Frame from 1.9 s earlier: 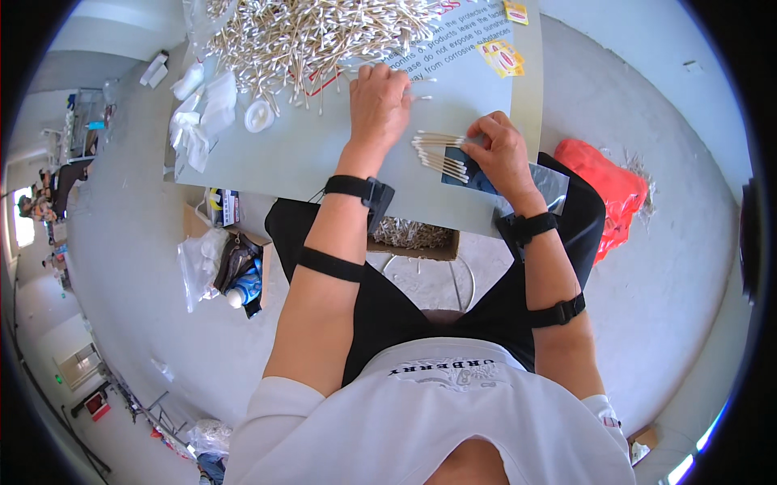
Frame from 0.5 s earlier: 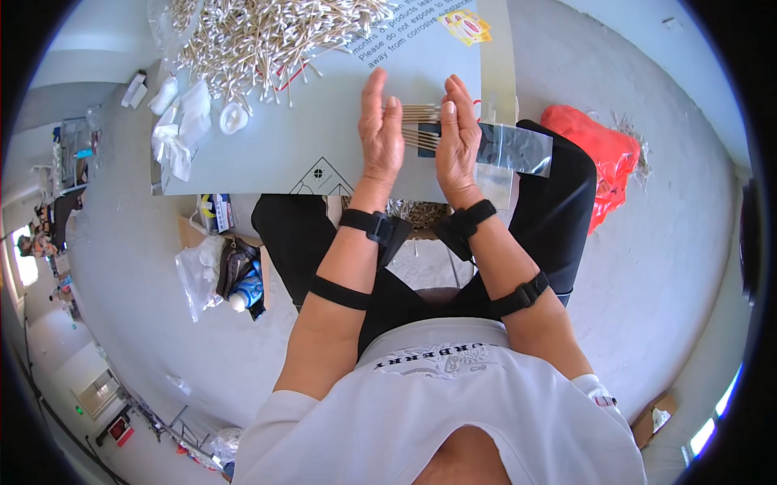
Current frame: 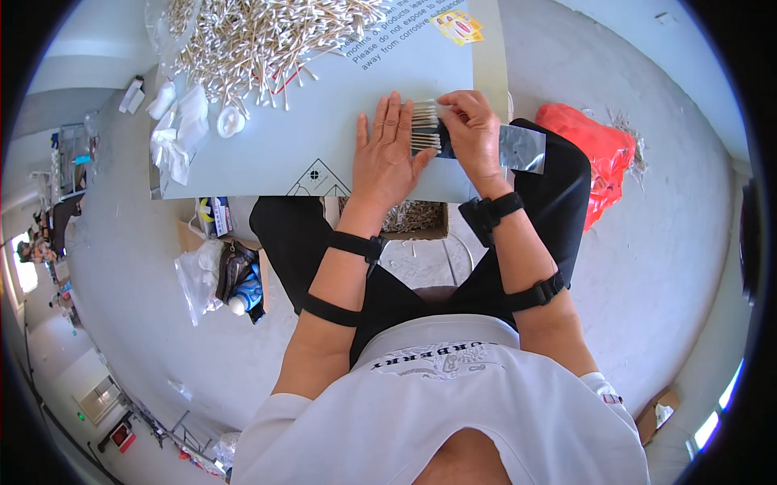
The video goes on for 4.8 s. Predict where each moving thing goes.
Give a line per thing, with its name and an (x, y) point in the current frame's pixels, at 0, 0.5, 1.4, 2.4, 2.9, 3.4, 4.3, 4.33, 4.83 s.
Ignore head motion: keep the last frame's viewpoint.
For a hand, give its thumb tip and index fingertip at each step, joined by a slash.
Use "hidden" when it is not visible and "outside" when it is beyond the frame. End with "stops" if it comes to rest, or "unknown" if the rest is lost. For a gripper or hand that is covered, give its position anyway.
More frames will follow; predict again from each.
first bunch of cotton swabs: (424, 126) (423, 131) (424, 133) (424, 129) (456, 131) (474, 139) (480, 139) stops
clear plastic bag: (520, 148) (520, 148) (520, 148) (520, 148) (528, 147) (501, 142) (518, 148) stops
right hand: (443, 112)/(441, 103) (439, 109)/(428, 87) (440, 126)/(443, 124) (434, 125)/(444, 102) (482, 147)/(488, 148) (491, 141)/(497, 145) (510, 159)/(510, 122) (508, 165)/(508, 120) (494, 164)/(494, 122)

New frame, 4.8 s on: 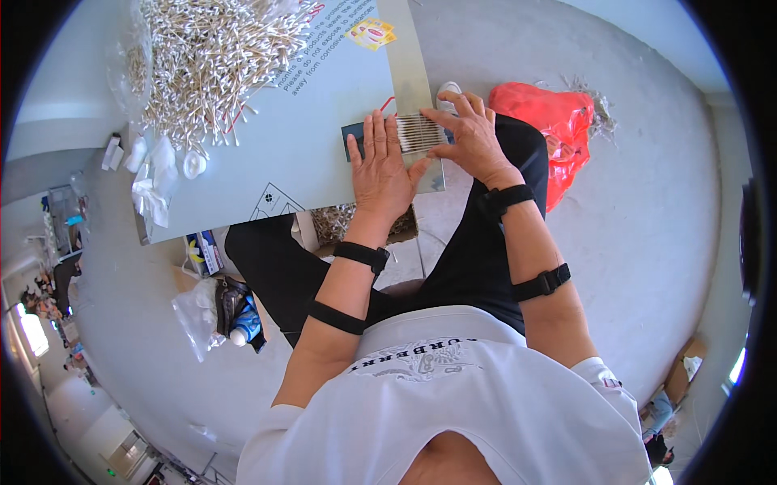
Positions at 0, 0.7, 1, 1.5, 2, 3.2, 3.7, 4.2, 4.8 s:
yellow paper label: hidden hidden hidden hidden hidden (364, 37) (387, 118) (414, 137) (417, 134)
left hand: (426, 160)/(389, 118) (416, 173)/(375, 130) (416, 173)/(380, 129) (420, 156)/(382, 114) unknown
right hand: (436, 152)/(425, 113) (478, 117)/(471, 120) (446, 122)/(445, 140) (443, 122)/(440, 137) (436, 125)/(434, 128) (449, 123)/(434, 134) (441, 119)/(433, 125) (437, 122)/(432, 126) (444, 116)/(434, 126)

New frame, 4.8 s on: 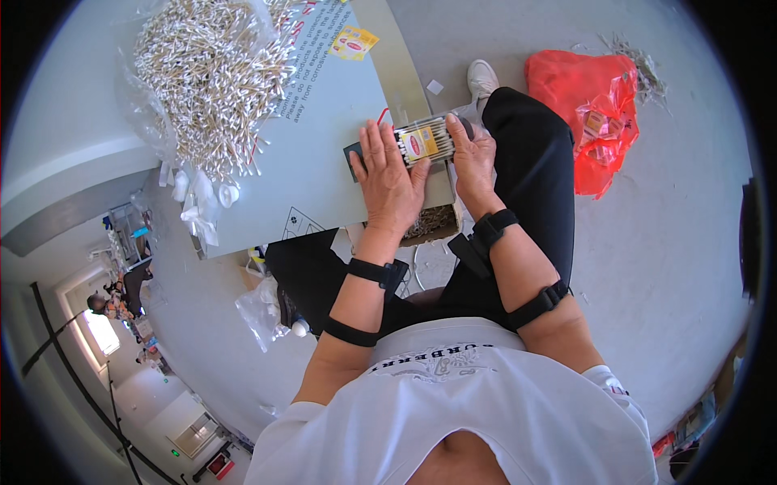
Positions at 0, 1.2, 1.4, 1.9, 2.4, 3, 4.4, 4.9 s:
first bunch of cotton swabs: (426, 139) (425, 141) (424, 141) (432, 139) (410, 146) stops
clear plastic bag: (447, 132) (446, 134) (443, 133) (458, 128) (431, 138) (439, 137) stops
second bunch of cotton swabs: hidden hidden hidden hidden (258, 144) (286, 144) (329, 146) (326, 144)
left hand: (426, 160)/(382, 124) (439, 164)/(390, 127) (440, 164)/(389, 127) (453, 169)/(410, 126) (278, 145)/(251, 147) (288, 144)/(280, 139) (315, 161)/(309, 155) (312, 170)/(309, 166)
right hand: (451, 115)/(443, 127) (453, 114)/(443, 129) (448, 116)/(447, 129) (463, 113)/(454, 126) (448, 123)/(446, 107) (325, 149)/(326, 130) (364, 136)/(362, 132) (351, 134)/(351, 130)

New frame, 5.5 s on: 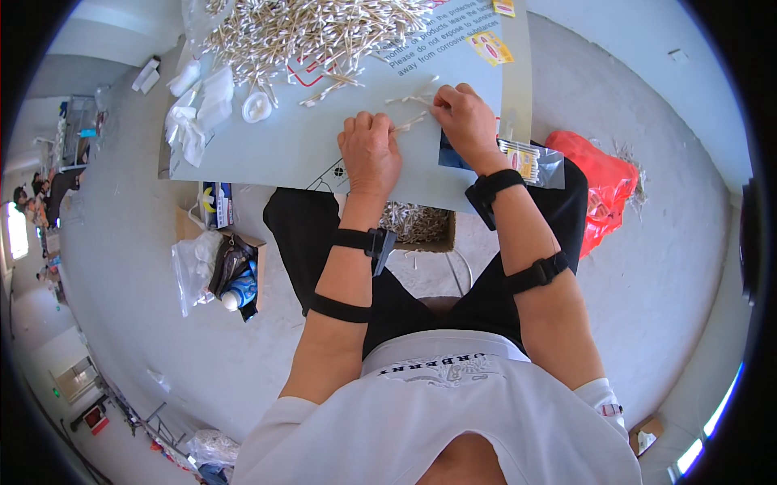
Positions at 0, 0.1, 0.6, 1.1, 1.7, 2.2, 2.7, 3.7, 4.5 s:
second bunch of cotton swabs: (412, 112) (415, 112) (410, 130) (413, 121) (429, 140) stops
left hand: (393, 134)/(391, 130) (392, 140)/(393, 136) (389, 140)/(385, 122) (398, 123)/(398, 118) (418, 145)/(423, 133) (421, 143)/(425, 119) (420, 148)/(421, 130) (325, 106)/(313, 85) (355, 74)/(355, 72)
right hand: (439, 107)/(440, 106) (440, 103)/(440, 101) (436, 135)/(429, 117) (423, 140)/(425, 136) (447, 114)/(441, 112) (440, 125)/(437, 122) (430, 86)/(435, 85) (434, 97)/(433, 63) (434, 103)/(430, 100)

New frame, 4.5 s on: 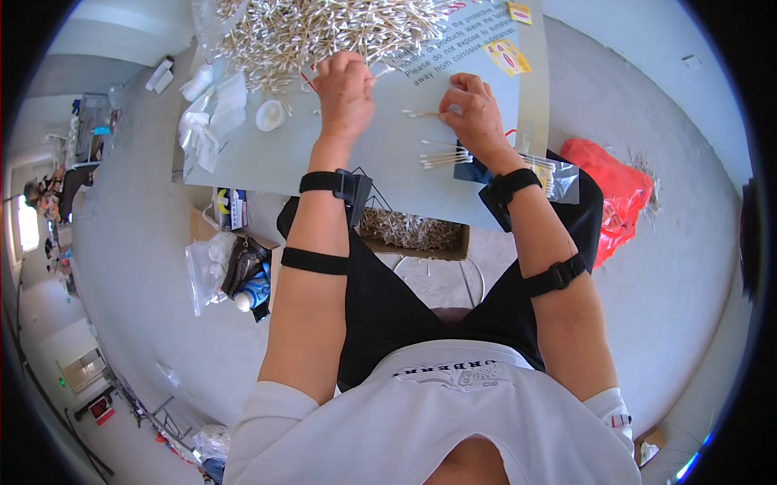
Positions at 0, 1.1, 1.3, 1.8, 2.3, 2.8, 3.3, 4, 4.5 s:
second bunch of cotton swabs: (444, 155) (444, 155) (444, 155) (448, 147) (454, 140) (440, 141) (444, 146) stops
left hand: (368, 82)/(368, 80) (405, 101)/(410, 101) (408, 95)/(411, 92) (440, 133)/(427, 99) (460, 147)/(435, 104) (402, 109)/(399, 87) (429, 138)/(426, 108) unknown
right hand: (447, 113)/(444, 109) (455, 114)/(450, 104) (465, 107)/(460, 96) (483, 108)/(474, 97) (476, 104)/(467, 90) (482, 111)/(474, 95) (482, 120)/(472, 105) (470, 161)/(470, 153) (469, 161)/(469, 153)

